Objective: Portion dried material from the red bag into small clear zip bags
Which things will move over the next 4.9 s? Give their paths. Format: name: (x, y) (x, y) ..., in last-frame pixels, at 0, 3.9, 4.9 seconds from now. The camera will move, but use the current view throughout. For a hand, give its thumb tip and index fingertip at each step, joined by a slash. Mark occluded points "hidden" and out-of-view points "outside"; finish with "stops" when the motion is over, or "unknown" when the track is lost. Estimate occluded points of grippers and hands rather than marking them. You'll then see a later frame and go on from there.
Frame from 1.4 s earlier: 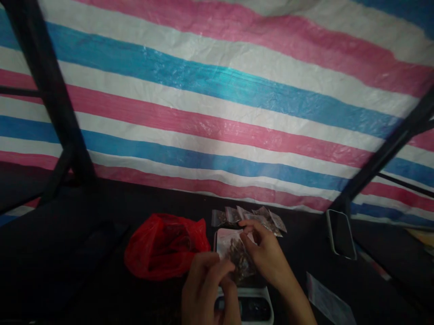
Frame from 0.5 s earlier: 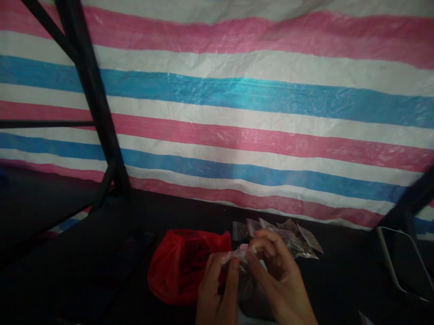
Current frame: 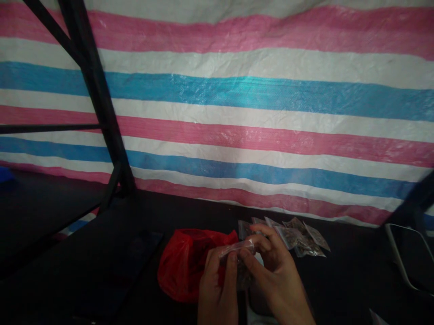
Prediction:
filled clear zip bag: (242, 264) (330, 248) (327, 249)
right hand: (242, 245)/(250, 229) (334, 238)/(337, 240) outside/(286, 280)

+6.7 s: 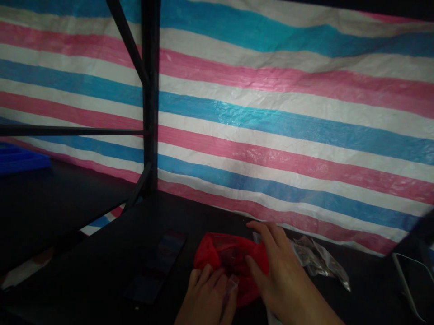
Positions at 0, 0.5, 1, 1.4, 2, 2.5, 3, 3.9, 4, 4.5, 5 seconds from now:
red plastic bag: (232, 262) (224, 259) (228, 270) (228, 266) (231, 289) (243, 278) (242, 278) (238, 285) (236, 286) (233, 288) (232, 290)
small clear zip bag: (230, 289) (229, 294) (230, 303) (230, 302) (210, 266) (213, 275) (216, 272) (217, 278) (216, 277) (213, 272) (208, 270)
left hand: (225, 286)/(229, 283) (225, 291)/(228, 287) (222, 307)/(225, 287) (223, 303)/(225, 297) (212, 265)/(207, 256) (210, 260)/(216, 266) (212, 264)/(215, 250) (212, 274)/(220, 280) (209, 271)/(218, 277) (210, 276)/(217, 272) (220, 270)/(216, 269)
right hand: (251, 257)/(240, 231) (234, 270)/(218, 265) (234, 276)/(218, 273) (246, 256)/(235, 251) (239, 273)/(225, 273) (266, 263)/(249, 255) (261, 259)/(247, 253) (255, 273)/(238, 267) (250, 274)/(236, 272) (243, 268)/(232, 259) (246, 277)/(232, 266)

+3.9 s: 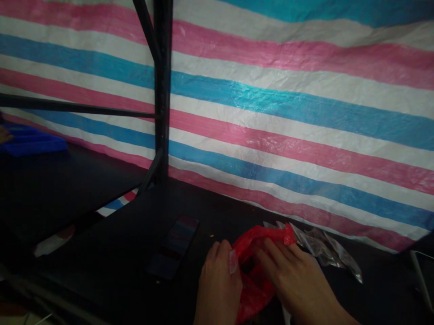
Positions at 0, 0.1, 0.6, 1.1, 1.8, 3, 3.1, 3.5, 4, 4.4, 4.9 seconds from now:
red plastic bag: (254, 269) (252, 270) (248, 272) (248, 274) (247, 270) (251, 281) (251, 281) (249, 284) (248, 272) stops
small clear zip bag: (233, 262) (232, 261) (228, 255) (225, 254) (225, 253) (229, 258) (228, 255) (227, 257) (224, 252) (228, 254) (230, 254)
left hand: (227, 257)/(236, 264) (225, 254)/(234, 261) (225, 259)/(232, 256) (237, 254)/(232, 253) (242, 252)/(233, 255) (245, 252)/(245, 240) (245, 248)/(243, 243) (250, 251)/(240, 250) (239, 258)/(234, 259) (242, 249)/(236, 259) (238, 248)/(239, 258)
right hand: (271, 259)/(253, 253) (266, 260)/(252, 257) (257, 254)/(245, 245) (260, 263)/(246, 252) (256, 275)/(245, 261) (208, 230)/(210, 222) (216, 225)/(217, 221) (235, 245)/(223, 247) (262, 278)/(252, 266) (266, 279)/(252, 266) (262, 252)/(244, 246)

